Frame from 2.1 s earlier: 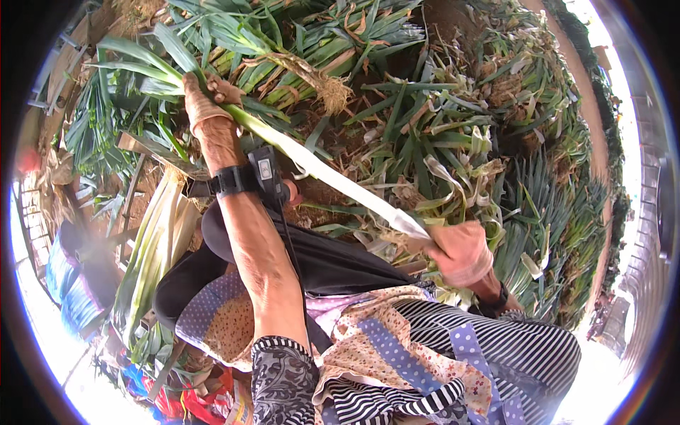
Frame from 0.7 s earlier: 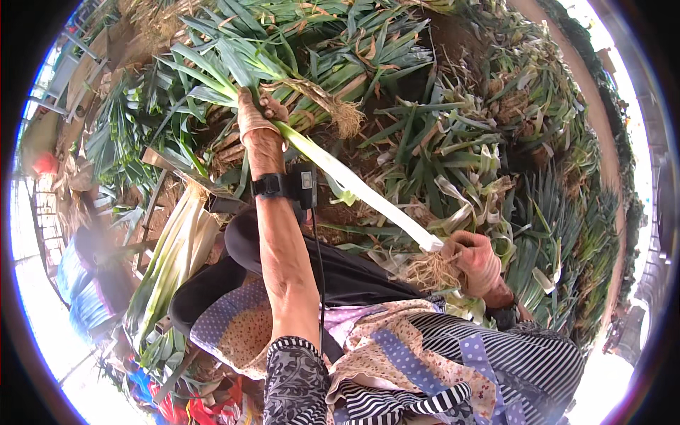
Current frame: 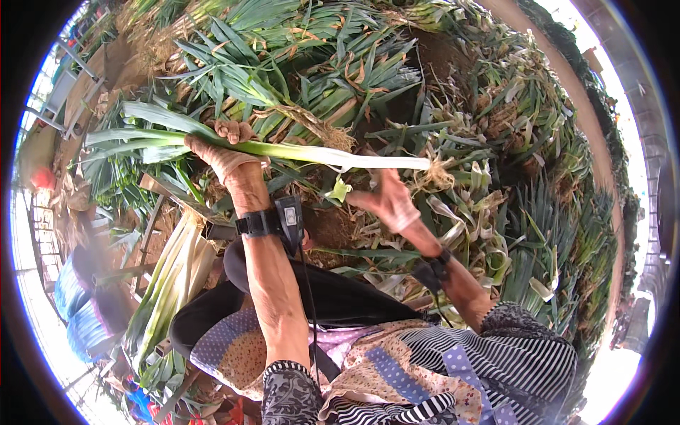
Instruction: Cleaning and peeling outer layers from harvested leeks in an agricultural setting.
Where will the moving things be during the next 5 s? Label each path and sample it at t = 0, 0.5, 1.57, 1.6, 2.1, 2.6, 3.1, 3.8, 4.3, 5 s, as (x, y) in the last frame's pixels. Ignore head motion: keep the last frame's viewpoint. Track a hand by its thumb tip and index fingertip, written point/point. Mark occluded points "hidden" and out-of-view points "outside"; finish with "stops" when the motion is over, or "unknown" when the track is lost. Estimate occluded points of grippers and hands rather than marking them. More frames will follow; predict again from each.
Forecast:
leek with long white stalk: (285, 152) (268, 165) (270, 172) (270, 174) (272, 178) (265, 185) (259, 173) (261, 154) (262, 158) (257, 171)
left hand: (184, 136)/(215, 129) (164, 157)/(197, 148) (177, 148)/(227, 143) (174, 148)/(223, 145) (193, 142)/(233, 160) (172, 145)/(216, 163) (155, 161)/(210, 149) (213, 130)/(211, 133) (215, 126)/(200, 134) (201, 131)/(195, 139)
right hand: (353, 197)/(367, 165) (443, 213)/(445, 200) (318, 165)/(314, 155) (320, 170)/(315, 162) (315, 189)/(313, 187) (382, 229)/(386, 228) (437, 248)/(444, 244) (303, 183)/(309, 149) (359, 244)/(353, 233) (422, 250)/(425, 237)

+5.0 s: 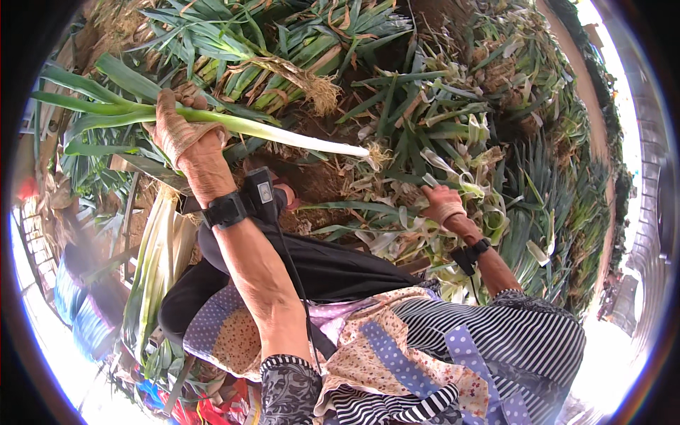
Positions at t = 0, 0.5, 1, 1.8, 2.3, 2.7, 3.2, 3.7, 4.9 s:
leek with long white stalk: (236, 124) (250, 109) (223, 129) (226, 131) (230, 136) (235, 136) (235, 136) (231, 139) (177, 165)
left hand: (169, 87)/(164, 97) (169, 83)/(232, 76) (113, 123)/(148, 111) (151, 114)/(170, 114) (116, 137)/(161, 96) (146, 114)/(170, 108) (152, 119)/(163, 126) (135, 118)/(154, 115) (160, 157)/(196, 160)
right hand: (422, 207)/(425, 193) (275, 126)/(279, 100) (437, 207)/(440, 200) (354, 147)/(354, 135) (416, 175)/(423, 161) (363, 167)/(370, 140) (377, 164)/(383, 140) (438, 183)/(446, 164) (366, 185)/(374, 170)

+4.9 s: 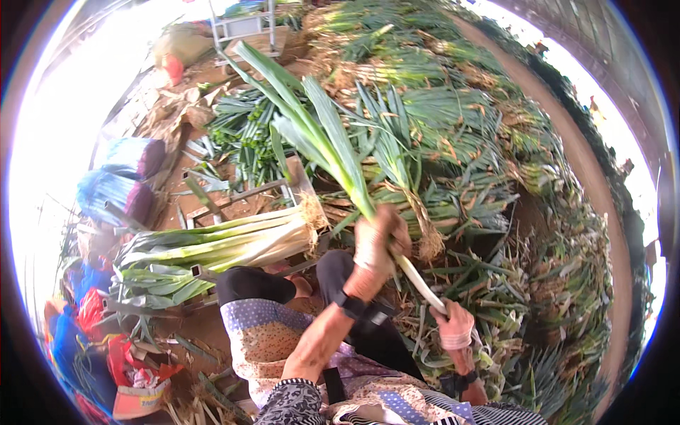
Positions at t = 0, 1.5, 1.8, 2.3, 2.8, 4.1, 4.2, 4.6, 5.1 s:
leek with long white stalk: (369, 212) (221, 244) hidden hidden hidden hidden hidden hidden hidden
thick leek with curved stalk: (408, 191) (408, 191) (408, 191) (406, 191) (417, 178) (377, 205) (380, 207) (412, 208) (427, 219)
left hand: (387, 202)/(393, 221) (174, 274)/(172, 271) (389, 201)/(392, 207) (375, 197)/(383, 201) (380, 198)/(385, 207) (352, 167)/(370, 173) (355, 166)/(376, 175) (394, 176)/(407, 185) (419, 194)/(418, 197)
right hand: (433, 310)/(444, 302) (427, 293)/(431, 284) (423, 255)/(429, 250) (409, 240)/(418, 242) (426, 240)/(428, 235) (435, 305)/(437, 301) (454, 340)/(459, 337) (438, 265)/(450, 252) (418, 262)/(427, 254)

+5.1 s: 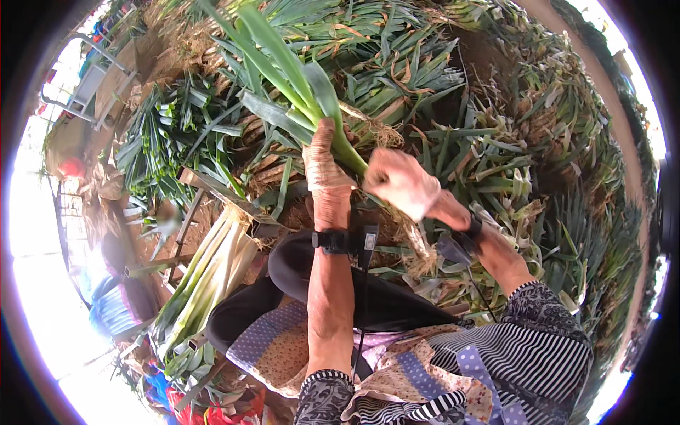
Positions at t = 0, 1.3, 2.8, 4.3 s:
thick leek with curved stalk: (345, 152) (314, 161) (332, 183) (310, 176)
left hand: (322, 121)/(327, 120) (231, 147)/(284, 132) (285, 136)/(293, 135) (246, 137)/(266, 141)
right hand: (374, 194)/(378, 181) (486, 277)/(487, 271) (388, 218)/(375, 200) (434, 274)/(446, 270)

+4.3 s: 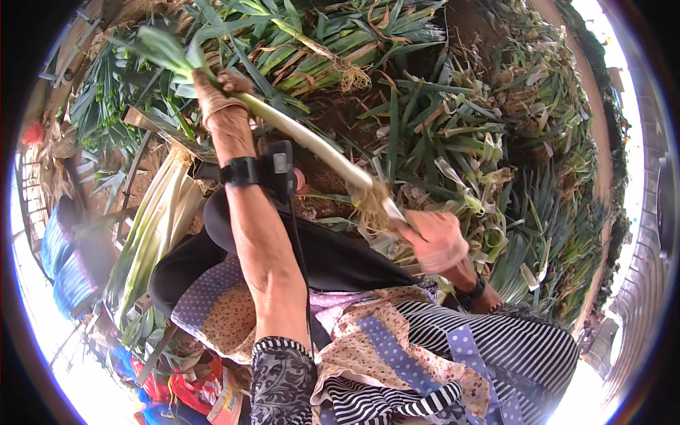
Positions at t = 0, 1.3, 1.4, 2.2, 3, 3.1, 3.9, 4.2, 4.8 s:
thick leek with curved stalk: (263, 112) (273, 88) (275, 86) (294, 82) (263, 89) (263, 91) (273, 100) (280, 102) (260, 100)
left hand: (197, 67)/(217, 71) (219, 49)/(233, 57) (225, 46)/(236, 56) (266, 34)/(272, 49) (217, 48)/(224, 63) (219, 49)/(226, 64) (189, 62)/(233, 49) (200, 53)/(240, 46) (178, 63)/(213, 53)
right hand: (397, 228)/(410, 224) (438, 175)/(462, 150) (427, 171)/(453, 142) (324, 111)/(339, 78) (441, 167)/(456, 155) (433, 155)/(450, 141) (359, 75)/(369, 70) (337, 122)/(343, 109) (406, 185)/(406, 180)

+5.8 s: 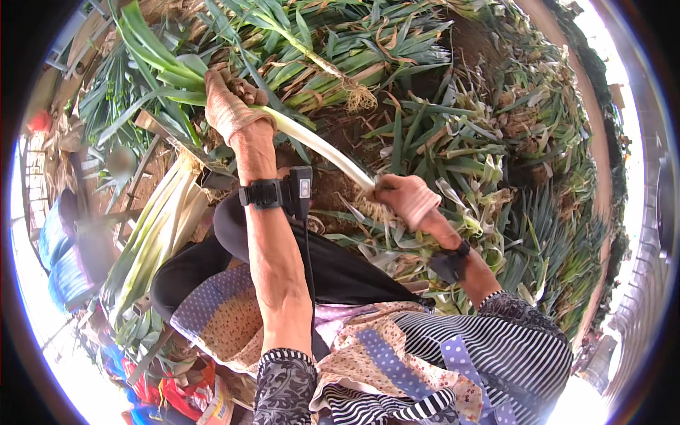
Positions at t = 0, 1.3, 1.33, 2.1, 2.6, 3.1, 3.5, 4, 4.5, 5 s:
thick leek with curved stalk: (276, 119) (303, 116) (291, 117) (137, 343) (149, 237) hidden hidden hidden hidden hidden
slender leek with yellow-green stalk: (304, 50) (304, 50) (304, 50) (304, 50) (304, 50) (304, 50) (292, 41) (330, 95) (387, 119) (326, 101)
left hand: (211, 68)/(226, 76) (233, 84)/(269, 73) (219, 86)/(256, 72) (114, 412)/(105, 386) (216, 386)/(208, 378) (212, 100)/(227, 104) (273, 79)/(292, 87) (291, 82)/(302, 94) (353, 58)/(365, 73) (277, 33)/(306, 40)
right hand: (373, 197)/(378, 191) (388, 213)/(394, 216) (403, 223)/(409, 225) (413, 220)/(419, 209) (394, 217)/(400, 212) (363, 133)/(371, 127) (337, 94)/(348, 88) (393, 179)/(393, 169) (443, 223)/(455, 209) (391, 109)/(385, 105)

